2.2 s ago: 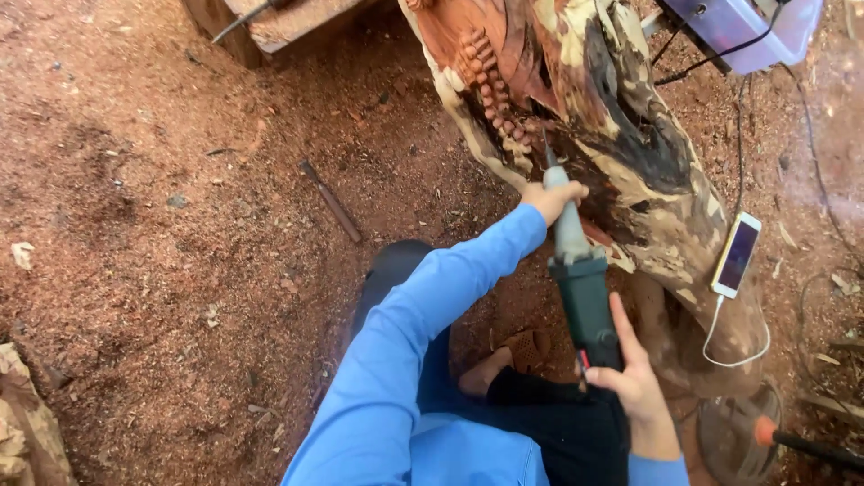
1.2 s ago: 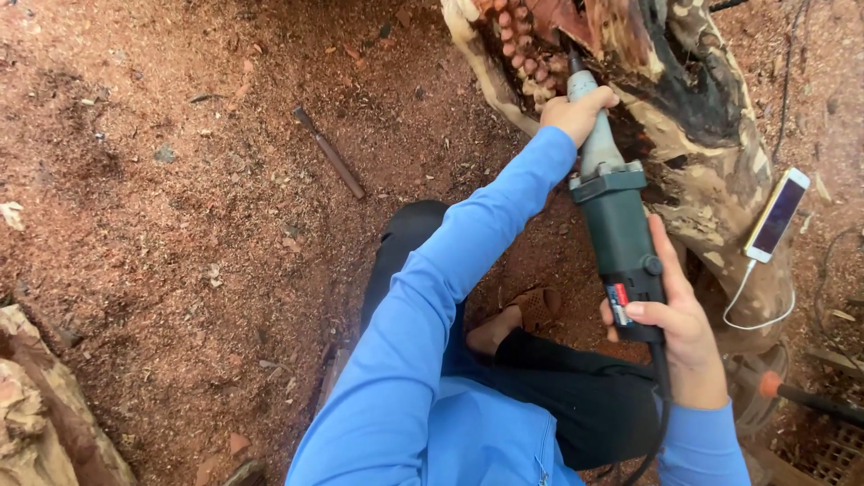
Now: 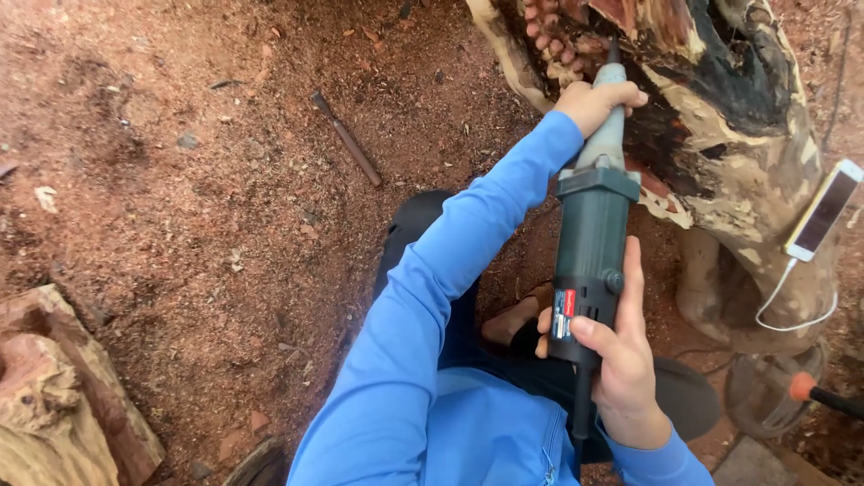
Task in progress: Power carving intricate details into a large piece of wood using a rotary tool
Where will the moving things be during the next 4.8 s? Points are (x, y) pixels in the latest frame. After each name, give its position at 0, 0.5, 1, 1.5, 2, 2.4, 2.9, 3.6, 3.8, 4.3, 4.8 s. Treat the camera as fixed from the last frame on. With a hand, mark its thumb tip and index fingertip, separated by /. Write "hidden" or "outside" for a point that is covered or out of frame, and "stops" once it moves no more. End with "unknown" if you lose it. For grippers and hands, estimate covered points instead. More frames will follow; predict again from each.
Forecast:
green and grey rotary grinder: (597, 197) (643, 185) (632, 199) (615, 193) (622, 201) (616, 179) (622, 184) (612, 198) (604, 210) (574, 310) (722, 334)
left hand: (636, 93)/(626, 113) (642, 75)/(622, 96) (640, 92)/(625, 103) (625, 87)/(617, 101) (628, 92)/(619, 103) (632, 70)/(627, 92) (624, 77)/(618, 95) (615, 95)/(608, 103) (595, 108)/(592, 100) (656, 250)/(647, 250) outside
right hand: (580, 323)/(631, 234) (668, 317)/(687, 200) (642, 324)/(673, 217) (612, 314)/(649, 217) (625, 315)/(656, 220) (622, 309)/(655, 201) (626, 303)/(657, 202) (617, 301)/(643, 219) (616, 312)/(636, 229) (562, 369)/(551, 297) (696, 383)/(679, 311)

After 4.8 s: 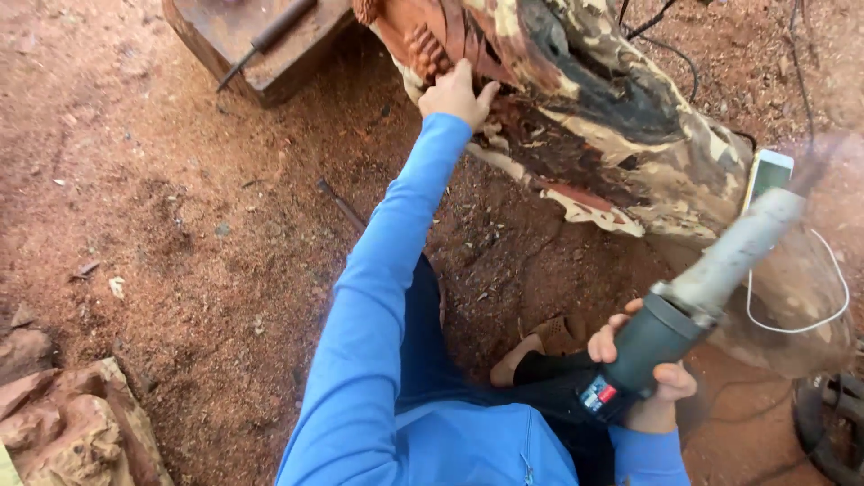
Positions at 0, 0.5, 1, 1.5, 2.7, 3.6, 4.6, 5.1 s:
green and grey rotary grinder: (674, 319) (679, 323) (670, 320) (672, 326) (664, 330) (666, 327) (582, 269) (609, 183)
left hand: (492, 85)/(465, 78) (478, 85)/(479, 100) (484, 95)/(491, 92) (488, 89)/(480, 86) (486, 95)/(467, 94) (317, 182)/(300, 165) (589, 176)/(590, 177) (556, 120)/(565, 112)
right hand: (662, 371)/(631, 304) (669, 375)/(642, 304) (660, 370)/(632, 302) (659, 379)/(633, 309) (655, 380)/(630, 310) (659, 379)/(630, 309) (609, 342)/(581, 287) (692, 297)/(666, 198)

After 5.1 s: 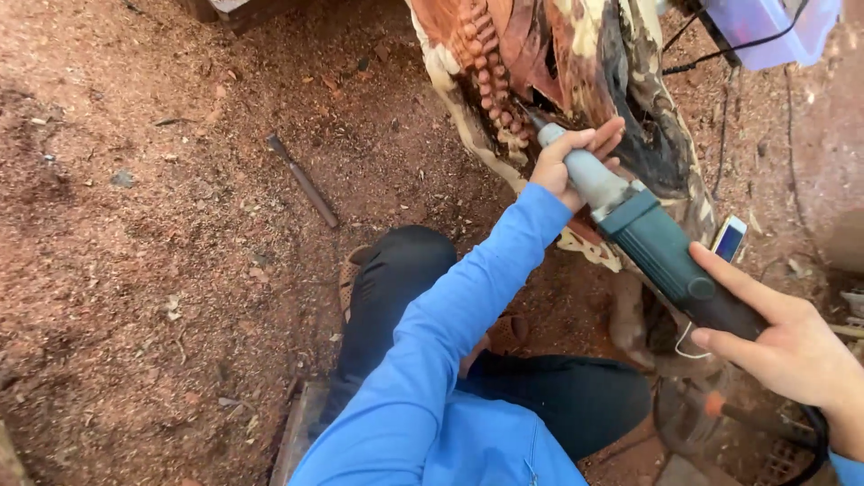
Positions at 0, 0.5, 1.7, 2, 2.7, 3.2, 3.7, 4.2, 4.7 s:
green and grey rotary grinder: (636, 223) (629, 222) (630, 234) (631, 235) (633, 242) (645, 243) (632, 237) (624, 237) (609, 231)
left hand: (586, 138)/(596, 132) (581, 139)/(585, 137) (589, 150)/(621, 131) (592, 152)/(626, 128) (599, 159)/(627, 142) (620, 161)/(649, 131) (604, 155)/(636, 135) (593, 153)/(600, 162) (576, 152)/(604, 144)
right hand: (706, 351)/(696, 254) (700, 351)/(689, 248) (690, 362)/(688, 265) (688, 364)/(687, 265) (687, 369)/(687, 272) (687, 374)/(697, 275) (679, 362)/(683, 268) (668, 353)/(675, 272) (653, 354)/(657, 265)

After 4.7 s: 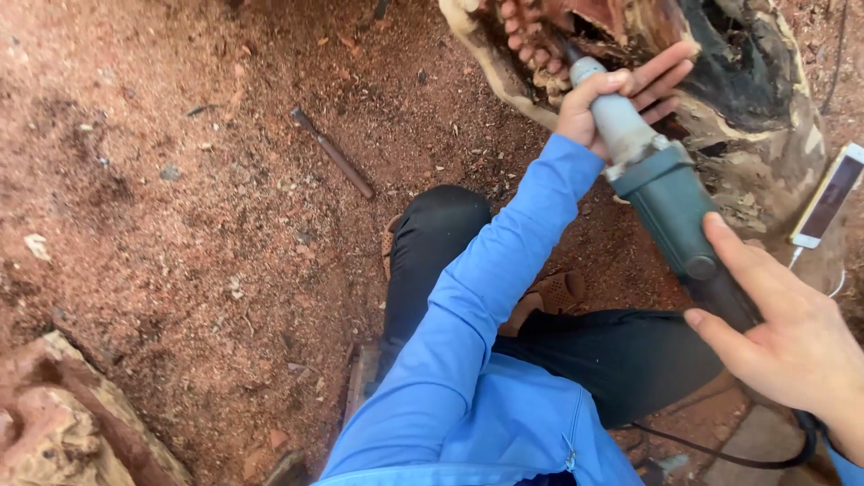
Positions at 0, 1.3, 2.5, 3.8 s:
left hand: (617, 83)/(653, 69) (621, 94)/(618, 107) (611, 89)/(609, 102) (641, 91)/(670, 68)
right hand: (706, 323)/(717, 222) (704, 325)/(714, 241) (713, 325)/(718, 221) (712, 361)/(732, 265)

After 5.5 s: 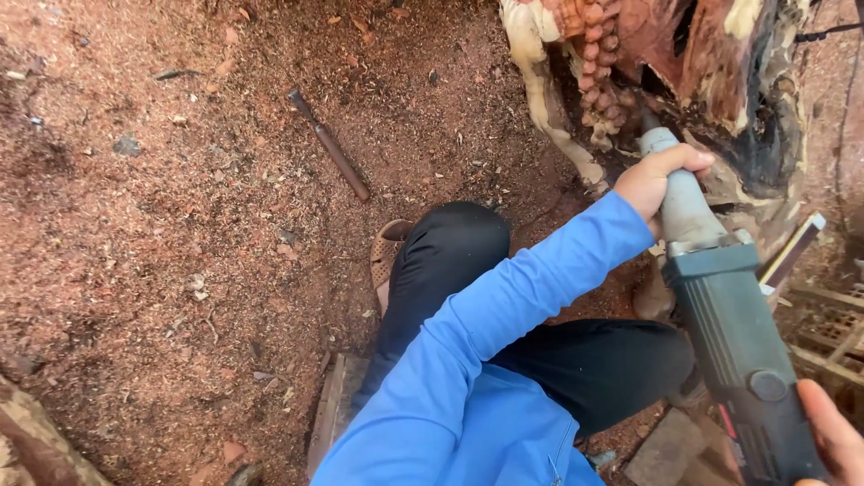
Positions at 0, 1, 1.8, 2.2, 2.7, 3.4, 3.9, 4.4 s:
green and grey rotary grinder: (713, 274) (686, 263) (666, 274) (666, 287) (661, 284) (638, 278) (639, 286) (628, 295)
left hand: (698, 158)/(707, 161) (667, 154)/(672, 155) (669, 174)/(677, 176) (689, 177)/(710, 173) (680, 180)/(693, 174) (663, 170)/(692, 148) (663, 176)/(688, 148) (652, 183)/(666, 156)
right hand: (781, 474)/(799, 381) (769, 464)/(775, 371) (731, 401)/(696, 366) (715, 398)/(672, 376) (698, 418)/(674, 381) (619, 468)/(661, 392) (642, 453)/(668, 365) (621, 429)/(663, 356)

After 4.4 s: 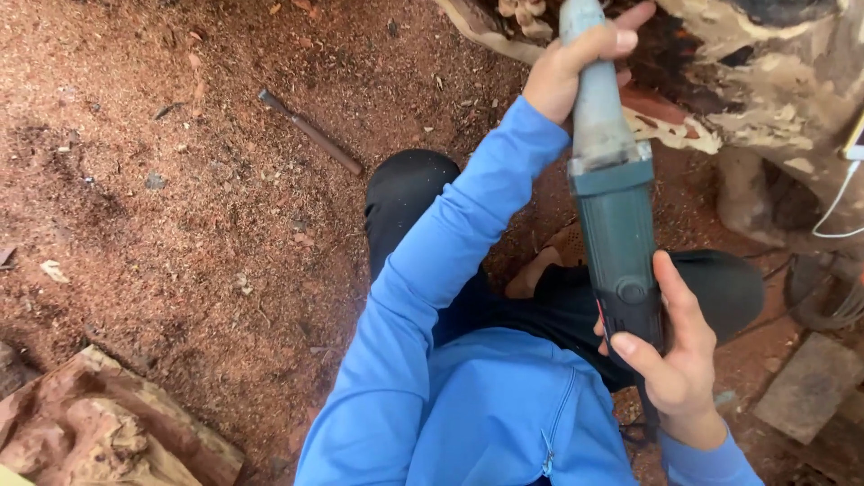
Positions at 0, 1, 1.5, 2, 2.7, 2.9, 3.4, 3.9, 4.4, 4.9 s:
green and grey rotary grinder: (612, 190) (602, 148) (596, 141) (586, 140) (572, 140) (572, 136) (582, 124) (591, 135) (598, 139) (620, 175)
left hand: (621, 44)/(642, 3) (601, 3)/(611, 7) outside (583, 5)/outside outside outside outside outside/(633, 3) outside/(627, 4) (650, 28)/(667, 22)
right hand: (617, 342)/(660, 252) (601, 309)/(645, 217) (593, 284)/(636, 199) (584, 262)/(621, 188) (552, 283)/(606, 200) (551, 295)/(610, 203) (570, 259)/(621, 179) (549, 288)/(614, 199) (564, 276)/(621, 195) (580, 310)/(647, 199)

